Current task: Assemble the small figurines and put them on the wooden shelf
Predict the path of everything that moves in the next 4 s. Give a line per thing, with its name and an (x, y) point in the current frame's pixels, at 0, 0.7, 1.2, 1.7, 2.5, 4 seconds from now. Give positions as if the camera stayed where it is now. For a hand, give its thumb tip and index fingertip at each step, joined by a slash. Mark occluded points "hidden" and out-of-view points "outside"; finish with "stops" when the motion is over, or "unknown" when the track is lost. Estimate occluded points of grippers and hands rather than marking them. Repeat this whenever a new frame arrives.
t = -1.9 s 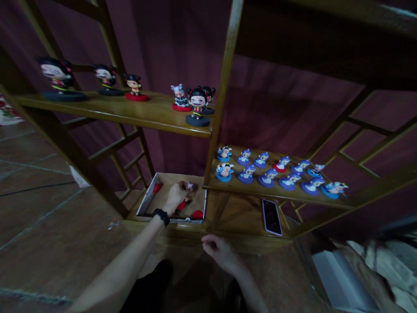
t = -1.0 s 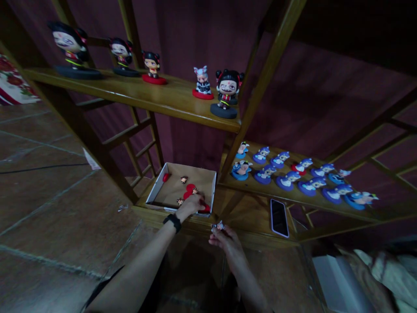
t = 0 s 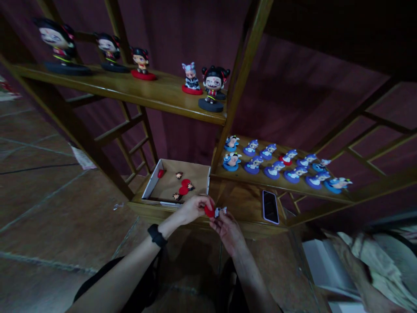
small white-haired figurine: (220, 211) (222, 212) (228, 215) (229, 220) (229, 219) (226, 222)
round red figurine base: (209, 210) (212, 213) hidden hidden (218, 223) (219, 229)
left hand: (210, 213)/(210, 214) (214, 215)/(216, 205) (211, 225)/(223, 212) (215, 228)/(226, 217) (222, 223)/(224, 220) (220, 224)/(218, 222)
right hand: (222, 214)/(220, 211) (221, 215)/(220, 211) (227, 219)/(226, 217) (230, 225)/(228, 221) (228, 219)/(228, 215) (223, 225)/(223, 217)

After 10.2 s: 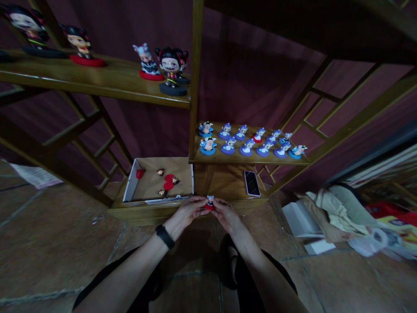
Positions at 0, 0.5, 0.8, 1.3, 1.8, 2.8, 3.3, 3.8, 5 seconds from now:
small white-haired figurine: (210, 200) (211, 201) (210, 198) (210, 198) (209, 200) (216, 203) (211, 202) (206, 200) (201, 229)
round red figurine base: (210, 207) (210, 208) (210, 205) (210, 206) (209, 206) (212, 205) (205, 205) (207, 207) (202, 237)
left hand: (209, 201)/(209, 200) (210, 202)/(209, 201) (207, 201)/(207, 199) (208, 203)/(208, 199) (209, 203)/(208, 199) (208, 209)/(213, 201) (208, 211)/(212, 202) (208, 205)/(206, 200) (200, 233)/(201, 228)
right hand: (216, 202)/(216, 202) (215, 203)/(214, 202) (216, 202)/(215, 200) (216, 201)/(215, 198) (214, 203)/(213, 200) (213, 206)/(212, 202) (210, 207)/(210, 202) (211, 204)/(211, 201) (208, 238)/(207, 231)

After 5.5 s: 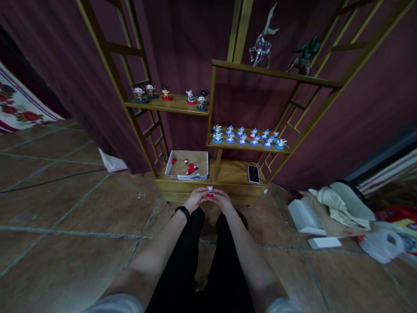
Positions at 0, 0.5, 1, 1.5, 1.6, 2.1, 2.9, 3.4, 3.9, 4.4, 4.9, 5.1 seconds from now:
left hand: (210, 192)/(210, 190) (211, 192)/(211, 189) (212, 193)/(211, 191) (215, 198)/(214, 192) (216, 198)/(214, 192) (218, 197)/(216, 192) (216, 195)/(215, 192) stops

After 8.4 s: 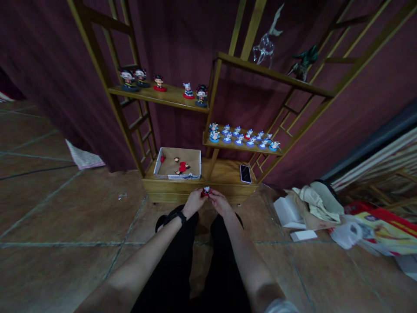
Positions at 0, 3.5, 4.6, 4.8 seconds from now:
small white-haired figurine: (207, 190) (206, 191) (212, 197) (213, 197)
round red figurine base: (204, 194) (205, 196) (209, 199) (210, 199)
right hand: (210, 196)/(210, 191) (228, 191)/(228, 184) (212, 201)/(212, 195) (214, 201)/(213, 195)

